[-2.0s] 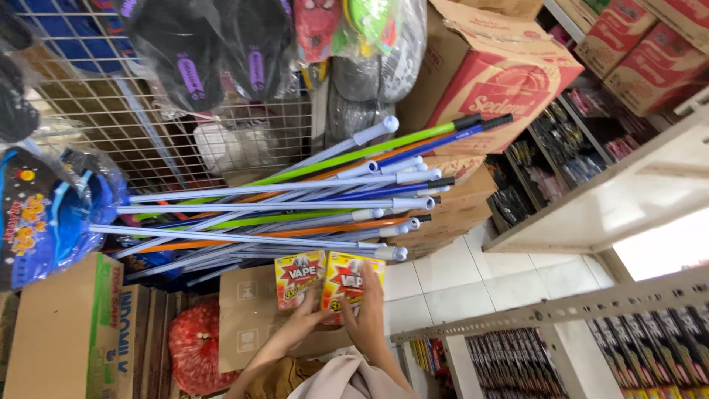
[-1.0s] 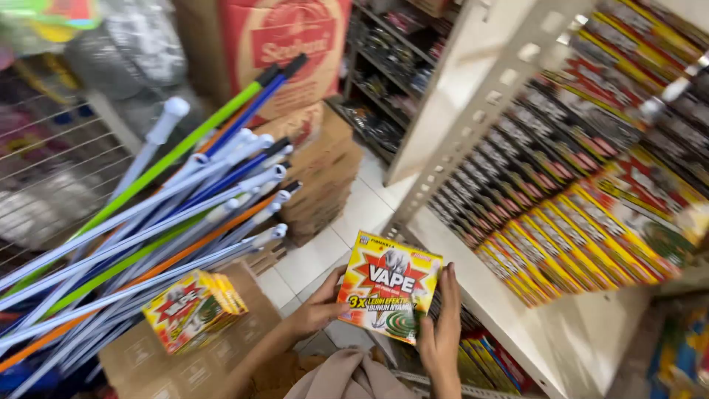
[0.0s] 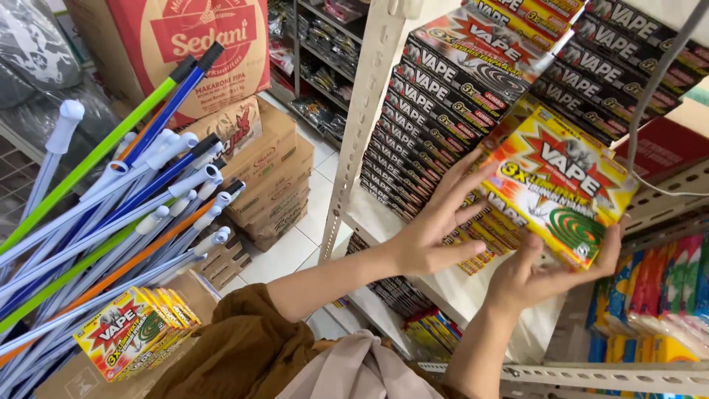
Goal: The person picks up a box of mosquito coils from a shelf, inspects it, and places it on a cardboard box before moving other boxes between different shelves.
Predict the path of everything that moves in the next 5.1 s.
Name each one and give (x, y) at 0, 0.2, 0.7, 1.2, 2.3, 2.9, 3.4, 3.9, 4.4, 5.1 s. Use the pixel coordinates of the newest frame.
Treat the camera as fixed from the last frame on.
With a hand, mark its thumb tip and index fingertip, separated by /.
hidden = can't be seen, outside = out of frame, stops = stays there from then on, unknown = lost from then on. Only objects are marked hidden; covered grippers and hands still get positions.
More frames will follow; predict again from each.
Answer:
yellow Vape mosquito coil box: (557, 183) (555, 157) (559, 141) hidden hidden hidden hidden (595, 125) stops
yellow Vape mosquito coil box: (120, 331) (120, 331) (120, 331) (120, 331) (153, 332) (240, 295) (306, 309) (423, 261) (615, 172) (616, 120)
left hand: (484, 247)/(491, 164) (484, 236)/(494, 168) (477, 211)/(506, 164) (309, 308)/(321, 287) (162, 364)/(163, 357) (217, 336)/(217, 308) (272, 330)/(278, 308) (370, 280)/(383, 249) (517, 205)/(527, 149) (524, 206)/(552, 163)
right hand: (531, 234)/(614, 228) (542, 202)/(609, 198) (558, 208)/(619, 208) (338, 262)/(354, 247) (203, 349)/(207, 321) (169, 352)/(169, 304) (250, 333)/(267, 293) (403, 322)/(448, 307) (593, 239)/(657, 235) (611, 194)/(648, 192)

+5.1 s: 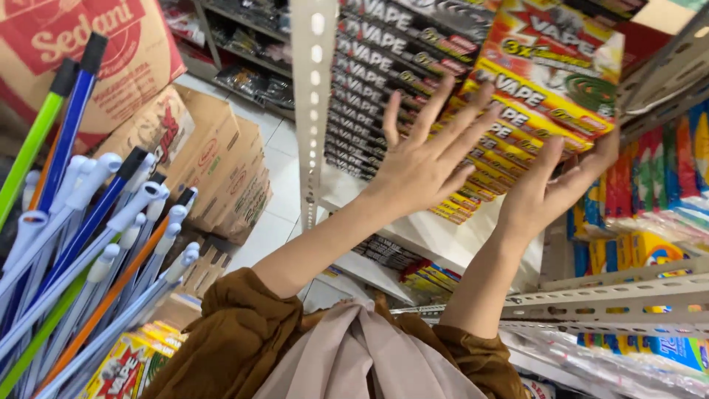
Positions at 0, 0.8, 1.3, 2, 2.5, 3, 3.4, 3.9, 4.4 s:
yellow Vape mosquito coil box: (549, 62) hidden hidden hidden hidden (622, 95) (622, 95) (622, 95) hidden
yellow Vape mosquito coil box: (128, 372) (128, 372) (152, 369) (186, 342) (287, 293) (485, 187) (595, 124) (598, 43) hidden
left hand: (472, 168)/(491, 117) (150, 384)/(133, 374) outside/(156, 393) (162, 392)/(152, 361) (256, 331)/(255, 296) (396, 237)/(404, 182) (513, 151)/(503, 120) (488, 108)/(533, 70) (376, 247)/(395, 224)
right hand: (558, 140)/(596, 128) (203, 345)/(196, 331) (187, 371)/(190, 344) (157, 378)/(152, 331) (289, 316)/(297, 277) (464, 267)/(526, 243) (588, 188)/(665, 172) (595, 107)/(639, 112) (495, 215)/(519, 201)

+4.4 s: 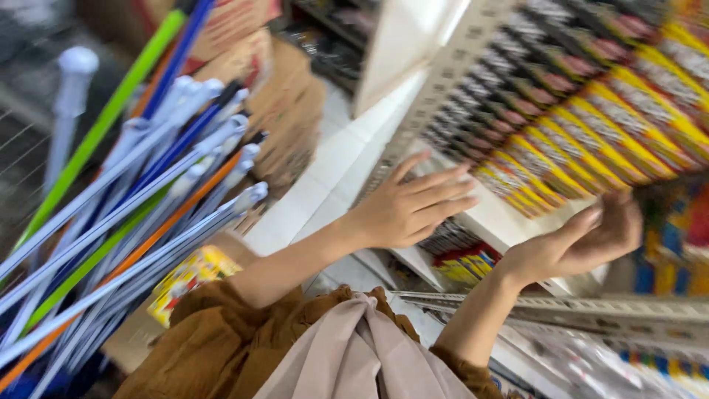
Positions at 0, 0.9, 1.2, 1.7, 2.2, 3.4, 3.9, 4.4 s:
yellow Vape mosquito coil box: (186, 288) (222, 285) (222, 284) (310, 271) (386, 252) outside outside hidden
left hand: (439, 215)/(471, 195) (224, 305)/(223, 301) (224, 301)/(220, 290) (282, 296)/(277, 272) (352, 266)/(358, 242) outside (655, 108)/outside (317, 262)/(307, 236)
right hand: (589, 208)/(621, 199) (253, 292)/(253, 273) (244, 296)/(248, 271) (314, 273)/(333, 240) (423, 276)/(453, 246) outside outside (372, 225)/(377, 213)

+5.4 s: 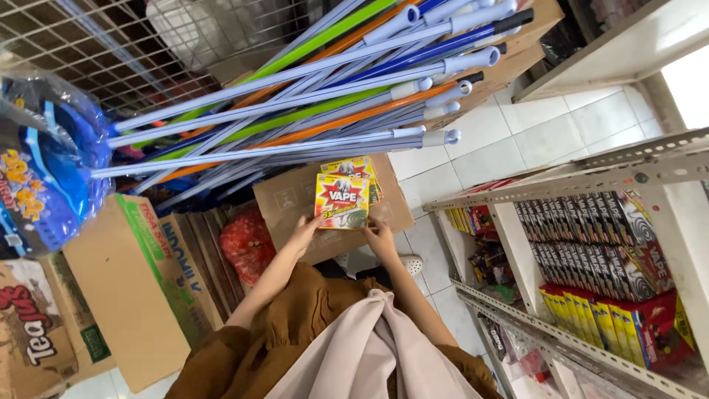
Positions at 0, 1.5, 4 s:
yellow Vape mosquito coil box: (342, 202) (504, 269) hidden
left hand: (324, 211)/(321, 209) (446, 256)/(447, 236) outside
right hand: (360, 224)/(368, 210) (512, 298)/(547, 287) outside

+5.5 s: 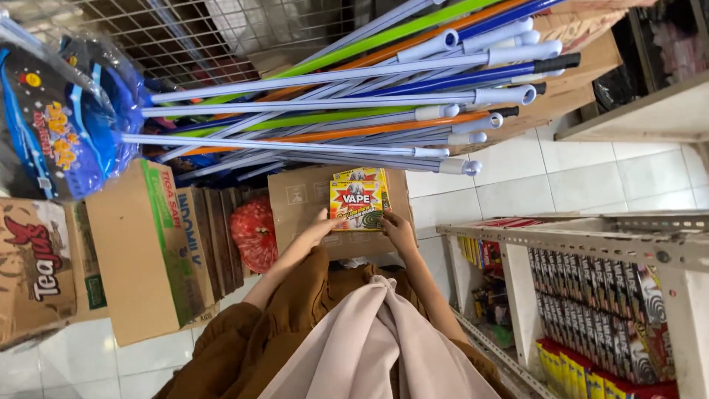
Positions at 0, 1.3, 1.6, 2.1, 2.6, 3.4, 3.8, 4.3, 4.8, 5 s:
yellow Vape mosquito coil box: (356, 205) outside hidden hidden hidden hidden hidden hidden hidden hidden
yellow Vape mosquito coil box: (359, 176) (359, 176) (359, 176) (359, 176) (359, 176) (359, 176) (367, 200) (362, 197) (425, 214) (432, 230)
left hand: (347, 214)/(338, 203) (573, 337)/(607, 303) outside unknown
right hand: (380, 218)/(384, 210) outside outside unknown

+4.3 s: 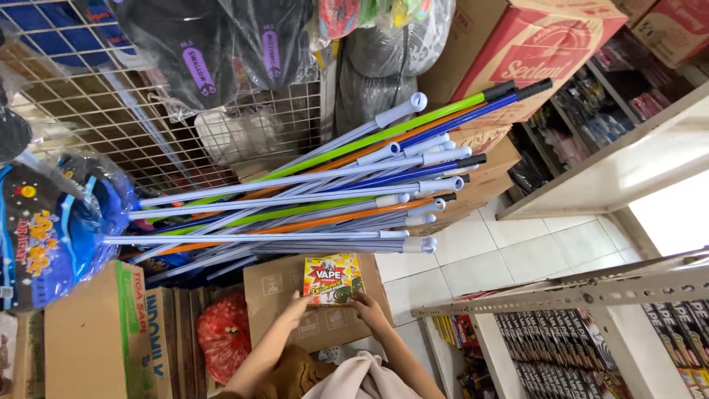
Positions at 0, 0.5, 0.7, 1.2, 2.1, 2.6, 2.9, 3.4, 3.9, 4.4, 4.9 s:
yellow Vape mosquito coil box: (329, 280) (389, 290) (400, 304) (538, 382) hidden hidden hidden hidden hidden hidden hidden
yellow Vape mosquito coil box: (354, 269) (354, 269) (354, 269) (354, 269) (354, 269) (354, 269) (354, 269) (354, 269) (354, 269) (356, 292) (389, 320)
left hand: (321, 282)/(307, 278) (350, 303)/(350, 279) (368, 313)/(373, 293) (472, 357)/(484, 341) outside unknown
right hand: (350, 300)/(353, 290) (344, 302)/(353, 269) (423, 301)/(442, 279) outside unknown

